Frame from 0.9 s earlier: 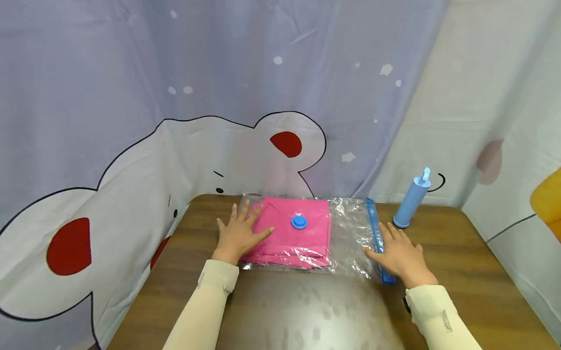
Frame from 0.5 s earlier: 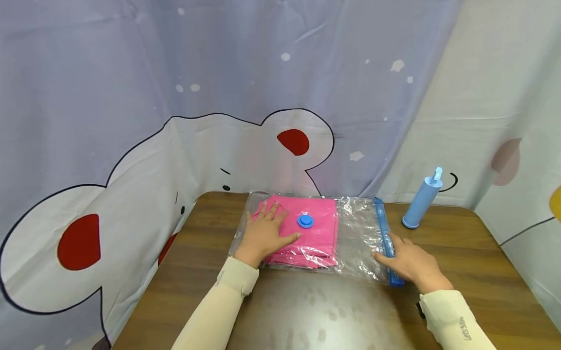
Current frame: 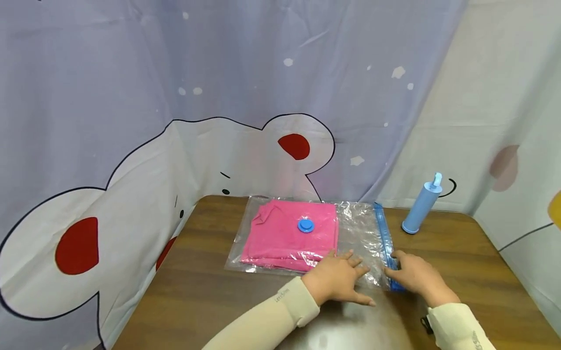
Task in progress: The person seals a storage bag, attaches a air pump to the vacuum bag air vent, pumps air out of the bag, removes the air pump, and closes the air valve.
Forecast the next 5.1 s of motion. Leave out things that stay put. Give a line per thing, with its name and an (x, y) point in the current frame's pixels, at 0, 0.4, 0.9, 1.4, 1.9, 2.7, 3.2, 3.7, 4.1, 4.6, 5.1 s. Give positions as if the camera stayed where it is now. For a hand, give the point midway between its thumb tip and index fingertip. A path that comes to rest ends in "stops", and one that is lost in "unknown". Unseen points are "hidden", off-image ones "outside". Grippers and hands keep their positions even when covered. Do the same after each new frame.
small blue zipper slider clip: (395, 285) (397, 284) (398, 280) (396, 270) (395, 268) (393, 259) (390, 249) (389, 247) (387, 243) (386, 235) (387, 231)
left hand: (366, 279) (379, 300) (378, 287) (381, 274) (384, 271) (381, 272) (382, 268) (377, 270) stops
right hand: (381, 257) (389, 268) (394, 281) (391, 273) (389, 269) (387, 259) (383, 250) (382, 249) (381, 245) (380, 237) (380, 232)

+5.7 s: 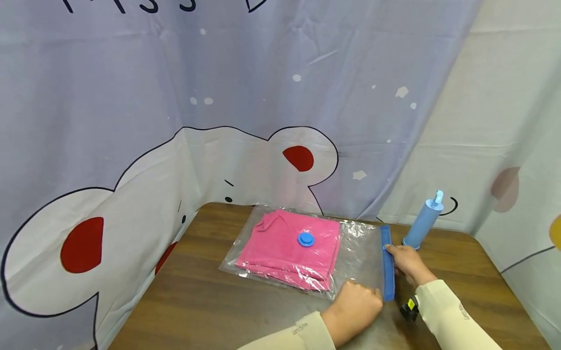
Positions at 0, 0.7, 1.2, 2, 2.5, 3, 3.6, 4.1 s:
small blue zipper slider clip: (387, 247) (387, 241) (387, 235) (387, 229) (386, 226) stops
left hand: (368, 295) (366, 298) (362, 300) (358, 305) (359, 310) (361, 301) (307, 246) (268, 225)
right hand: (381, 250) (381, 242) (382, 234) (381, 233) (381, 229) (373, 237) (382, 253) (361, 239)

